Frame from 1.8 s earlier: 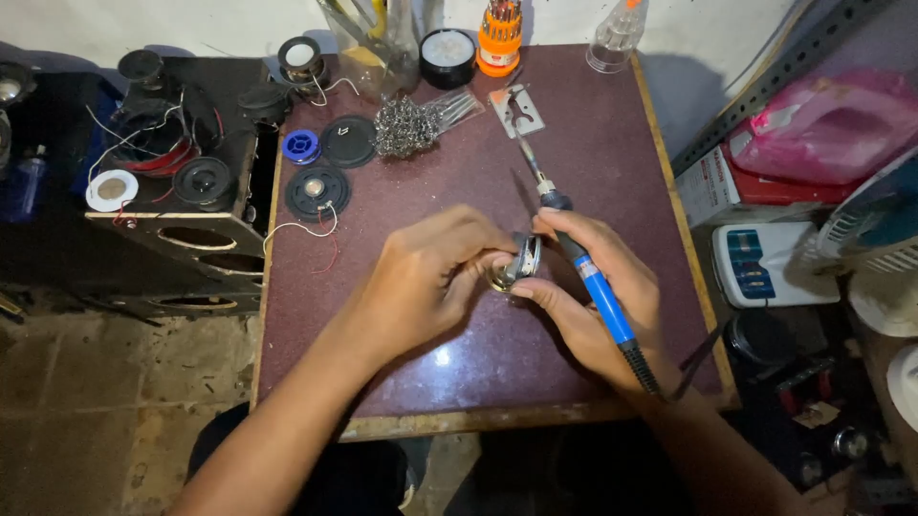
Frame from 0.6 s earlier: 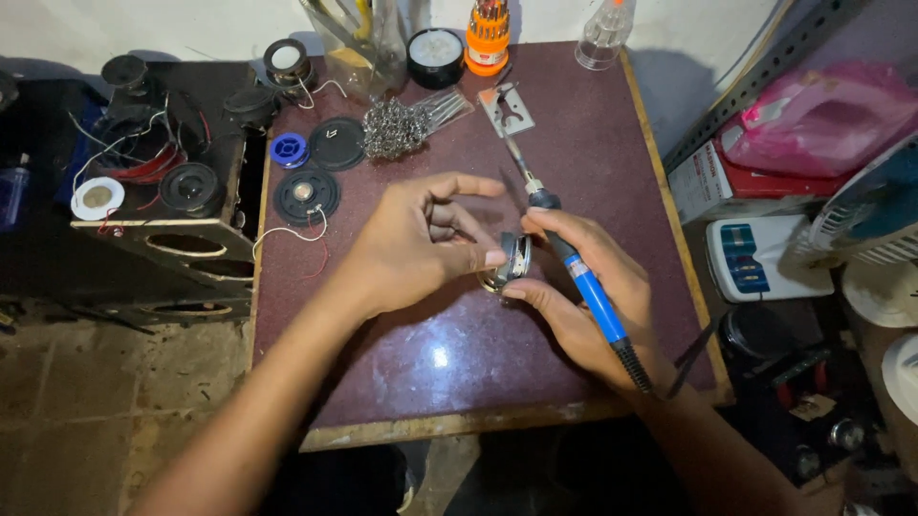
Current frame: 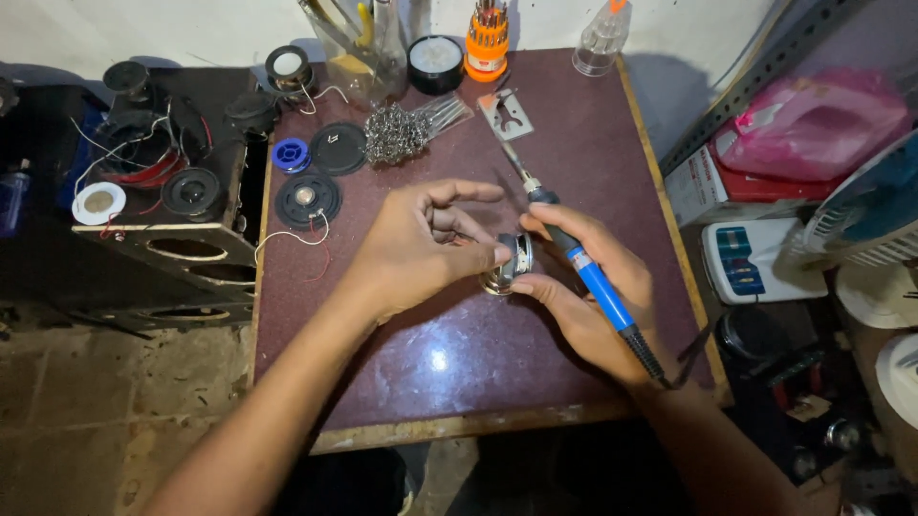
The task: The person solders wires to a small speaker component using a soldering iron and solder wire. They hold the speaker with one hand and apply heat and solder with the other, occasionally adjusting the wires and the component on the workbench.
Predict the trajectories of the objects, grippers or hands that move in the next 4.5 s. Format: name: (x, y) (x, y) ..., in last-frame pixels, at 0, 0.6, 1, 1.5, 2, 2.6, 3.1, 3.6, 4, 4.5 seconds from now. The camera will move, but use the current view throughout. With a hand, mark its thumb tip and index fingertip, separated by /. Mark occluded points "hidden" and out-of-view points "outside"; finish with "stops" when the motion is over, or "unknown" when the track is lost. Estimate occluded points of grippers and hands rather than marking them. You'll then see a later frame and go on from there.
blue-handled soldering iron: (561, 235) (561, 237) (562, 238) (562, 238) (562, 237) (594, 273) (575, 356) (568, 361) stops
left hand: (499, 259)/(502, 195) (499, 258)/(496, 195) (500, 260)/(497, 197) (501, 260)/(498, 197) (504, 257)/(501, 200) (518, 258)/(501, 213) (507, 255)/(510, 215) stops
right hand: (512, 276)/(537, 204) (512, 274)/(538, 204) (514, 274)/(537, 206) (514, 274)/(537, 204) (516, 272)/(539, 204) (579, 278)/(567, 241) (566, 381)/(585, 346) (559, 381)/(578, 353) (557, 380)/(573, 351) (553, 384)/(565, 354)

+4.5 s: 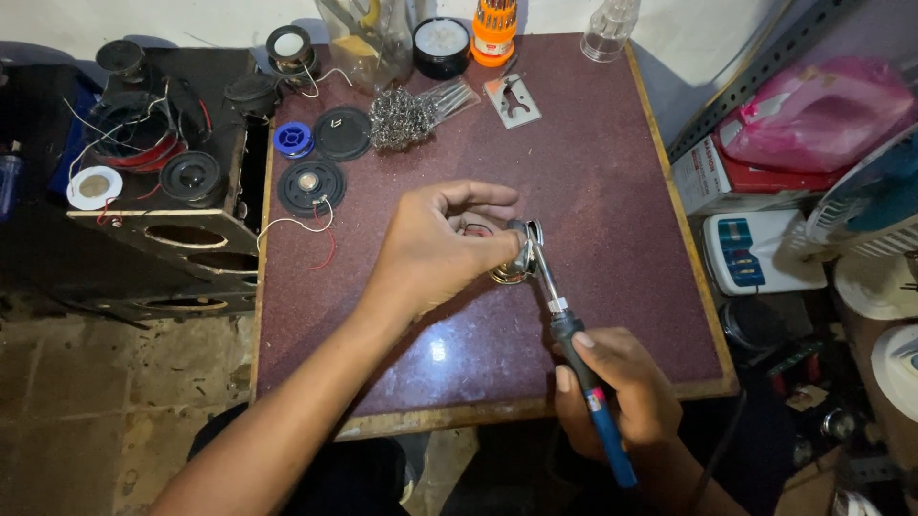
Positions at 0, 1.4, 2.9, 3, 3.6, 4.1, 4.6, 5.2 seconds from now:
blue-handled soldering iron: (575, 350) (572, 349) (693, 131) (691, 132) (643, 222) (689, 215) (709, 156) (691, 161)
red and black wire with white connector: (476, 226) (478, 226) hidden hidden hidden (514, 262) hidden hidden
left hand: (522, 243)/(520, 203) (523, 239)/(521, 201) (510, 240)/(508, 205) (506, 237)/(502, 200) (542, 253)/(525, 200) (534, 287)/(533, 240) (380, 254)/(402, 244) (416, 267)/(422, 257)
right hand: (564, 373)/(578, 343) (560, 370)/(568, 341) (754, 97)/(694, 147) (744, 102)/(690, 149) (563, 263)/(610, 207) (618, 229)/(666, 205) (735, 163)/(712, 124) (750, 129)/(675, 153)

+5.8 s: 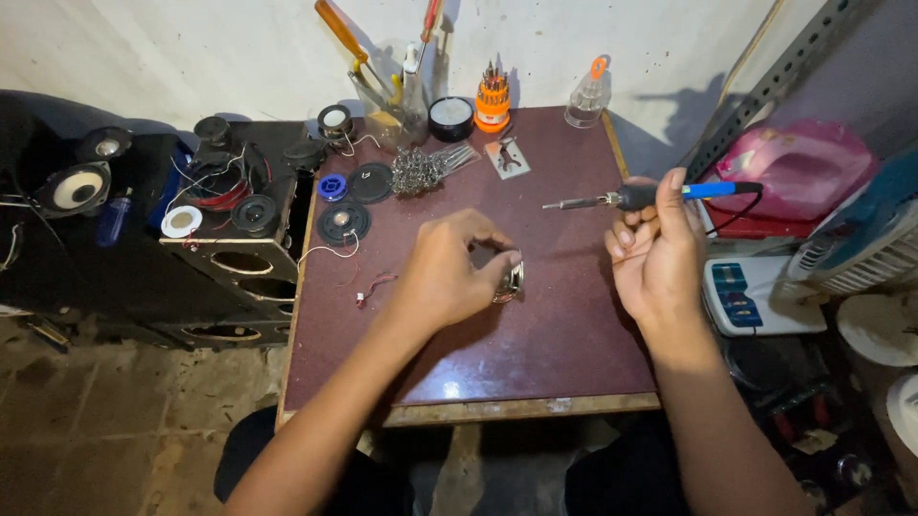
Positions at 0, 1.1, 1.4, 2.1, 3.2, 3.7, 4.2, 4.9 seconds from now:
blue-handled soldering iron: (641, 195) (641, 196) (640, 195) (637, 196) (626, 192) (621, 196) (622, 199) (582, 161)
short piece of solder wire: (444, 251) (444, 251) (444, 251) (444, 251) (444, 251) (461, 257) (462, 224) (490, 229)
left hand: (510, 260)/(509, 250) (499, 297)/(502, 238) (429, 251)/(428, 236) (448, 258)/(439, 235) (431, 228)/(438, 210) (447, 275)/(450, 248) (465, 233)/(467, 234) (492, 243)/(492, 247)
right hand: (684, 170)/(632, 188) (683, 170)/(630, 189) (680, 171)/(633, 186) (678, 171)/(629, 192) (663, 172)/(621, 200) (659, 172)/(618, 201) (643, 187)/(615, 183) (590, 129)/(572, 159)

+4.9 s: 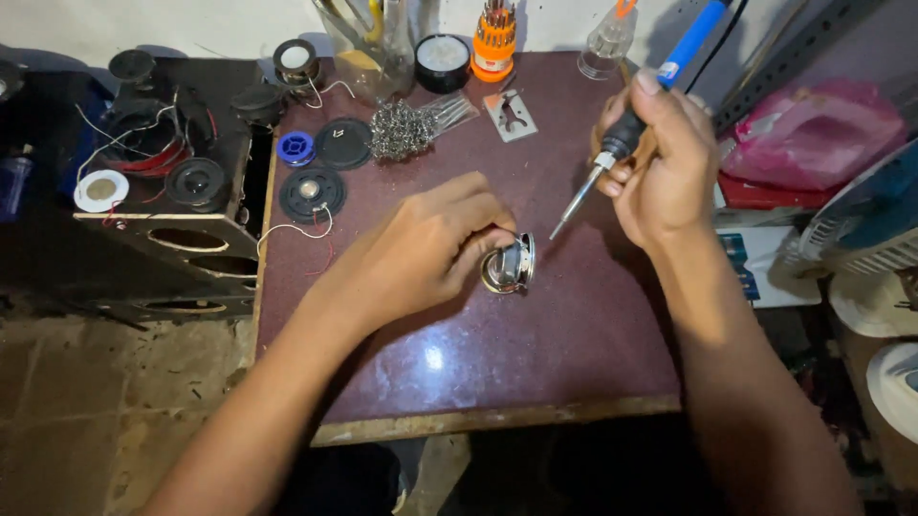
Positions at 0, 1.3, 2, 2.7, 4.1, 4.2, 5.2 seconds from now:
blue-handled soldering iron: (627, 129) (591, 151) stops
right hand: (643, 84)/(612, 125) (595, 106)/(584, 140) (589, 105)/(580, 138) (590, 104)/(580, 134) (593, 100)/(578, 138) (591, 102)/(575, 139) (599, 99)/(584, 136)

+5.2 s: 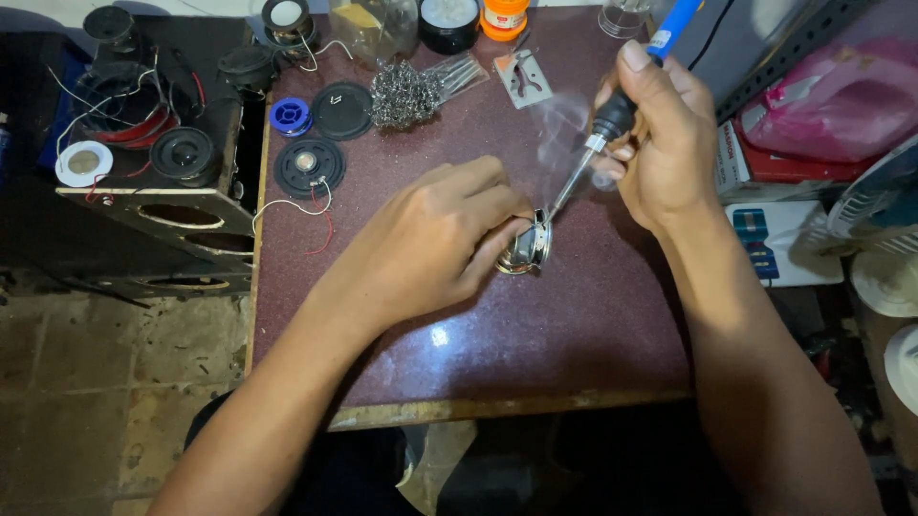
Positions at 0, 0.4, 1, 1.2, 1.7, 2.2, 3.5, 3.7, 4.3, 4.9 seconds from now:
blue-handled soldering iron: (618, 112) (615, 112) (615, 114) (612, 116) (611, 117) (607, 119) (636, 103) (637, 102) (680, 85) (679, 85)
left hand: (523, 225)/(526, 211) (521, 227)/(532, 203) (519, 228)/(523, 218) (520, 228)/(520, 219) (527, 226)/(521, 223) (527, 224)/(529, 220) (456, 206)/(456, 202) (461, 206)/(455, 190) (540, 275)/(538, 231) (539, 267)/(540, 225)
right hand: (630, 56)/(610, 101) (628, 59)/(610, 98) (624, 58)/(606, 101) (622, 60)/(604, 103) (620, 61)/(606, 98) (616, 62)/(606, 97) (654, 43)/(626, 92) (653, 43)/(624, 93) (705, 28)/(663, 88) (701, 27)/(663, 92)

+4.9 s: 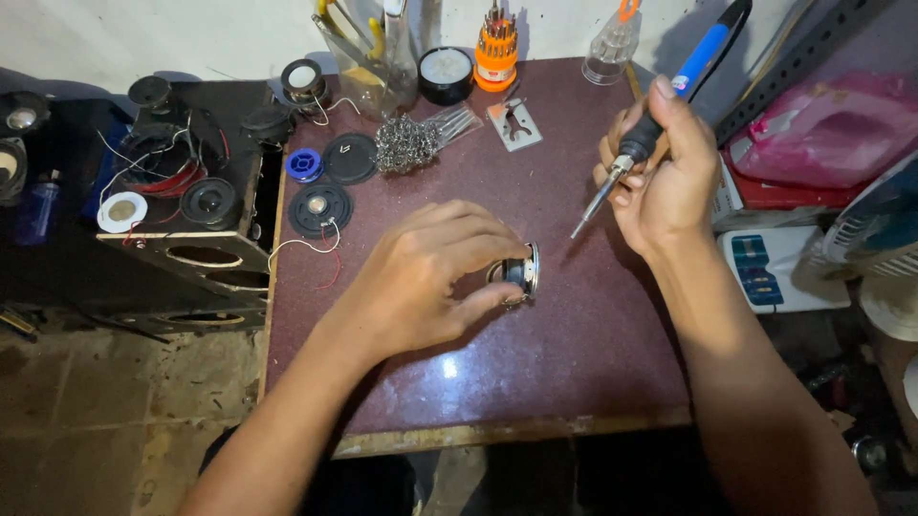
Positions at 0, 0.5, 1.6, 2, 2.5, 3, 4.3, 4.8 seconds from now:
blue-handled soldering iron: (644, 133) (643, 135) (640, 137) (645, 134) (642, 138) (631, 142) (598, 155) (599, 156)
red and black wire with white connector: hidden hidden hidden hidden (475, 237) (513, 248) (478, 238) (463, 235)
left hand: (526, 297)/(525, 259) (524, 296)/(527, 265) (409, 275)/(385, 280) (385, 275)/(385, 285) (469, 244)/(477, 238) (504, 245)/(525, 245) (510, 249)/(512, 250) (496, 246)/(507, 239)
right hand: (658, 85)/(631, 139) (658, 86)/(625, 138) (655, 88)/(629, 138) (658, 89)/(634, 138) (657, 89)/(634, 143) (642, 93)/(615, 142) (603, 107)/(585, 147) (604, 105)/(585, 148)

